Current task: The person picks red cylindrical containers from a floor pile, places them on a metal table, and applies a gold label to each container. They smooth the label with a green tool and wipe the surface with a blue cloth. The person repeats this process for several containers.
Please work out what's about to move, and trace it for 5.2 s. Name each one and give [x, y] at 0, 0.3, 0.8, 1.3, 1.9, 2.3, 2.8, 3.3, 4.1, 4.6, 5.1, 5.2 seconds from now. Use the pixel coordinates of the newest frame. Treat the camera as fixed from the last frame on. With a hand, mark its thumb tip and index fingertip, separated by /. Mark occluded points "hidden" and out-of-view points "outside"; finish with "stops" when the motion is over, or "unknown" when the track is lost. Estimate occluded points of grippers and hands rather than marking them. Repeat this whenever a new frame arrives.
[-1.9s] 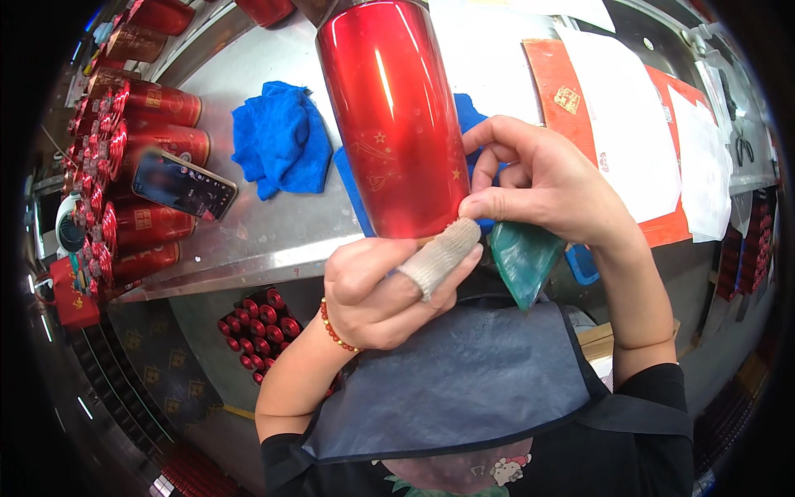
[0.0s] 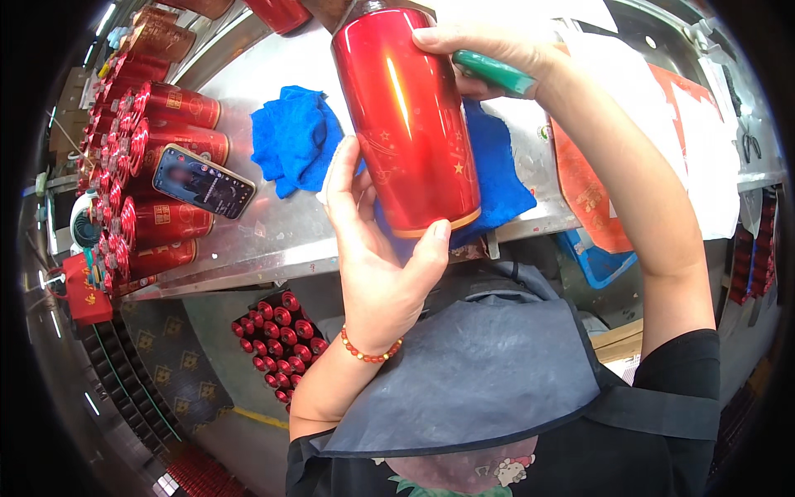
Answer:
green plastic squeegee: [493, 72] [494, 71] [504, 78] [514, 57] [504, 72] [503, 66] [504, 69] [489, 65] [510, 57] [509, 58] [500, 65] [476, 64]
left hand: [446, 225]/[351, 138] [428, 221]/[344, 136] [418, 262]/[394, 216] [412, 265]/[429, 245] [407, 262]/[430, 242] [406, 264]/[428, 244] [403, 263]/[429, 244] [405, 265]/[430, 245] [407, 264]/[432, 243] [410, 268]/[437, 244] [403, 269]/[436, 246] [403, 268]/[437, 246]
right hand: [405, 44]/[433, 73] [405, 45]/[430, 72] [422, 37]/[436, 70] [416, 42]/[433, 61] [414, 48]/[415, 65] [411, 46]/[422, 69] [409, 44]/[409, 60] [387, 51]/[398, 46] [414, 42]/[412, 57] [399, 34]/[418, 65] [395, 50]/[400, 61] [367, 65]/[387, 54]

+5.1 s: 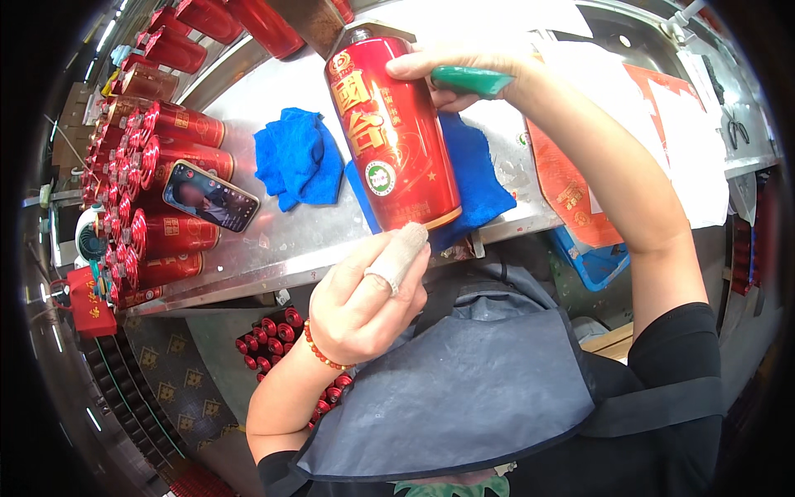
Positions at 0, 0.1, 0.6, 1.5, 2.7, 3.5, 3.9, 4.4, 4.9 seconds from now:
red bottle with gold label and gold base band: [394, 130] [396, 131] [390, 132] [436, 123] [155, 300] hidden hidden hidden hidden
red metallic bottle: hidden hidden hidden hidden hidden outside [432, 164] [442, 147] [437, 143]
green plastic squeegee: [472, 81] [451, 82] [444, 86] [471, 242] hidden hidden [521, 78] [516, 125] [498, 114]
left hand: [394, 270]/[422, 246] [394, 269]/[422, 246] [454, 258]/[466, 236] [396, 21]/[415, 41] [135, 312]/[133, 310] [272, 153]/[302, 90] [395, 120]/[423, 94] [391, 123]/[395, 105] [434, 107]/[369, 103]
right hand: [377, 76]/[385, 84] [354, 90]/[373, 78] [352, 91]/[384, 80] [505, 254]/[482, 251] outside unknown

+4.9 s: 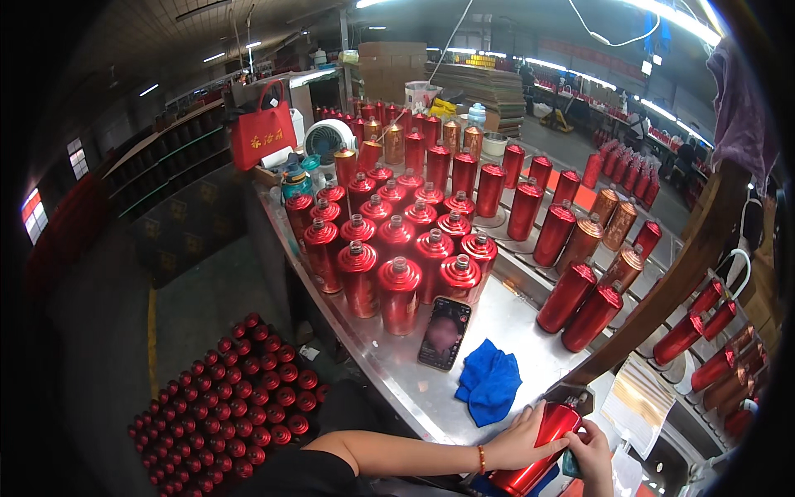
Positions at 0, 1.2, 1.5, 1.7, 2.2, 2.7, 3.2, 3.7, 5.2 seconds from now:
red metallic bottle: [537, 450] [530, 437] [525, 435] [525, 436] [528, 439] [527, 438] [526, 431] [527, 431] [523, 437]
green plastic squeegee: [570, 463] [600, 484] outside [628, 488] [614, 475] [619, 490] hidden hidden [658, 483]
white paper cover sheet: [626, 472] [626, 472] [626, 472] [626, 472] outside outside hidden hidden outside
clear decal label with gold characters: hidden hidden hidden hidden hidden hidden [632, 470] [632, 470] [652, 468]
left hand: [562, 440]/[539, 400] [535, 409]/[544, 402] [523, 408]/[532, 397] [521, 409]/[529, 397] [525, 411]/[532, 399] [522, 408]/[531, 398] [525, 401]/[537, 398] [524, 401]/[536, 398] [519, 407]/[532, 402]
right hand: [568, 434]/[569, 423] [611, 450]/[608, 440] [629, 474]/[636, 461] [630, 470]/[635, 457] [618, 450]/[613, 442] [634, 463]/[637, 460] unknown

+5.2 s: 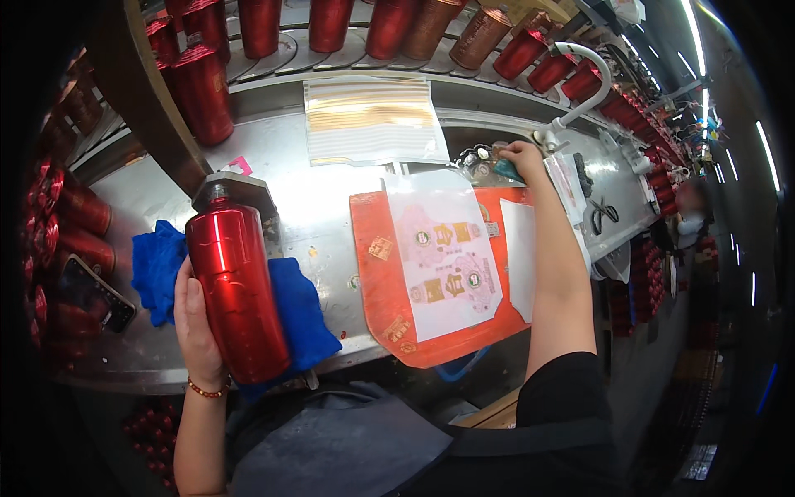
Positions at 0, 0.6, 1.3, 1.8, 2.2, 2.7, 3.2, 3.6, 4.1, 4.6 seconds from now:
red metallic bottle: [237, 292] [248, 288] [220, 290] [220, 290] [221, 290] [224, 290] stops
green plastic squeegee: [507, 169] [391, 360] [294, 372] [311, 312] [306, 309] [294, 311] [301, 308] [341, 341] [330, 365] [330, 306]
clear decal label with gold characters: [479, 162] [155, 344] [166, 330] [201, 298] [200, 294] [203, 293] [208, 290] [231, 282] [225, 282] [224, 283]
left hand: [184, 279]/[206, 247] [238, 273]/[225, 225] [252, 356]/[224, 322] [252, 334]/[224, 321] [269, 331]/[201, 264] [263, 334]/[205, 265] [244, 321]/[205, 262] [236, 325]/[208, 271] [202, 316]/[216, 275] [196, 266]/[201, 231]
right hand: [498, 153]/[503, 152] [335, 265]/[330, 272] [249, 302]/[245, 301] [266, 258]/[263, 245] [260, 250]/[259, 238] [244, 251]/[250, 238] [253, 244]/[253, 228] [280, 282]/[282, 234] [277, 317]/[279, 261] [280, 247]/[282, 217]

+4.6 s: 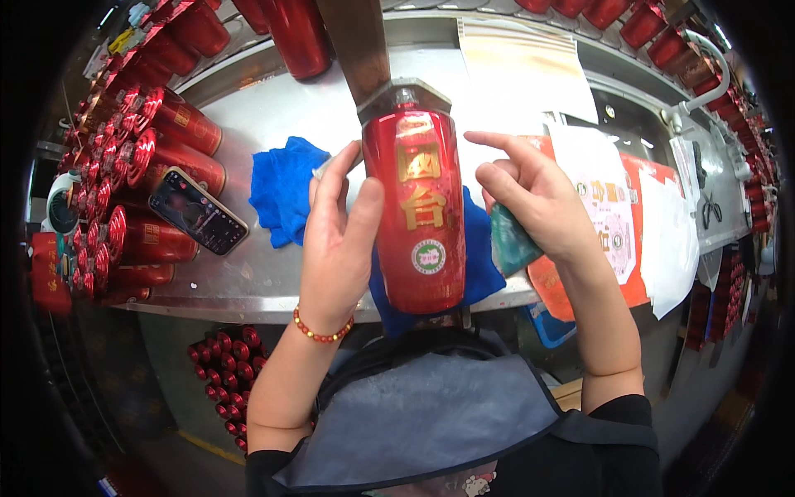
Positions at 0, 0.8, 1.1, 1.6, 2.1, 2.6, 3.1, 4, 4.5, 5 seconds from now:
green plastic squeegee: [512, 242] [512, 135] [482, 130] [500, 94] [456, 88] [494, 116] [487, 136] [478, 131] [482, 128] [506, 243]
left hand: [370, 181]/[362, 148] [394, 129]/[381, 111] [419, 151]/[388, 118] [408, 133]/[397, 119] [358, 142]/[374, 124] [405, 126]/[397, 111] [409, 130]/[397, 113] [417, 134]/[399, 115] [425, 135]/[400, 114] [385, 140]/[381, 125]
right hand: [473, 173]/[463, 144] [491, 80]/[466, 85] [473, 109]/[459, 78] [498, 65]/[479, 55] [454, 109]/[444, 81] [491, 93]/[481, 87] [478, 117]/[470, 111] [472, 113]/[459, 105] [479, 103]/[461, 96] [464, 174]/[466, 168]

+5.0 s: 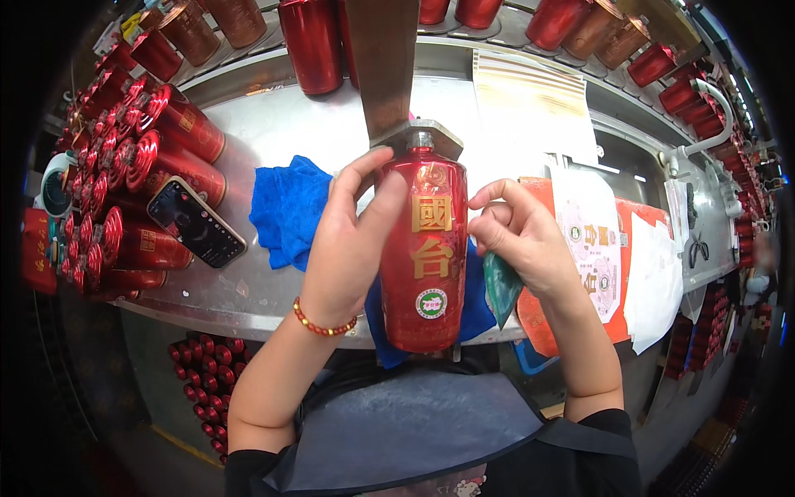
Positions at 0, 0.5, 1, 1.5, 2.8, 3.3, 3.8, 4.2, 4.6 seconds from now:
green plastic squeegee: [502, 285] [493, 284] [497, 267] [490, 266] [476, 132] [503, 135] [507, 175] [503, 183] [480, 162]
left hand: [398, 178]/[392, 156] [421, 211]/[381, 162] [415, 201]/[384, 161] [416, 199]/[390, 160] [436, 205]/[397, 157] [432, 202]/[392, 157] [427, 199]/[392, 146] [436, 201]/[400, 148] [437, 190]/[403, 139]
right hand: [469, 216]/[470, 208] [456, 223]/[459, 181] [460, 205]/[457, 169] [452, 206]/[450, 165] [464, 147]/[460, 118] [493, 135]/[490, 103] [500, 178]/[497, 146] [495, 184]/[489, 154] [478, 161]/[468, 133]

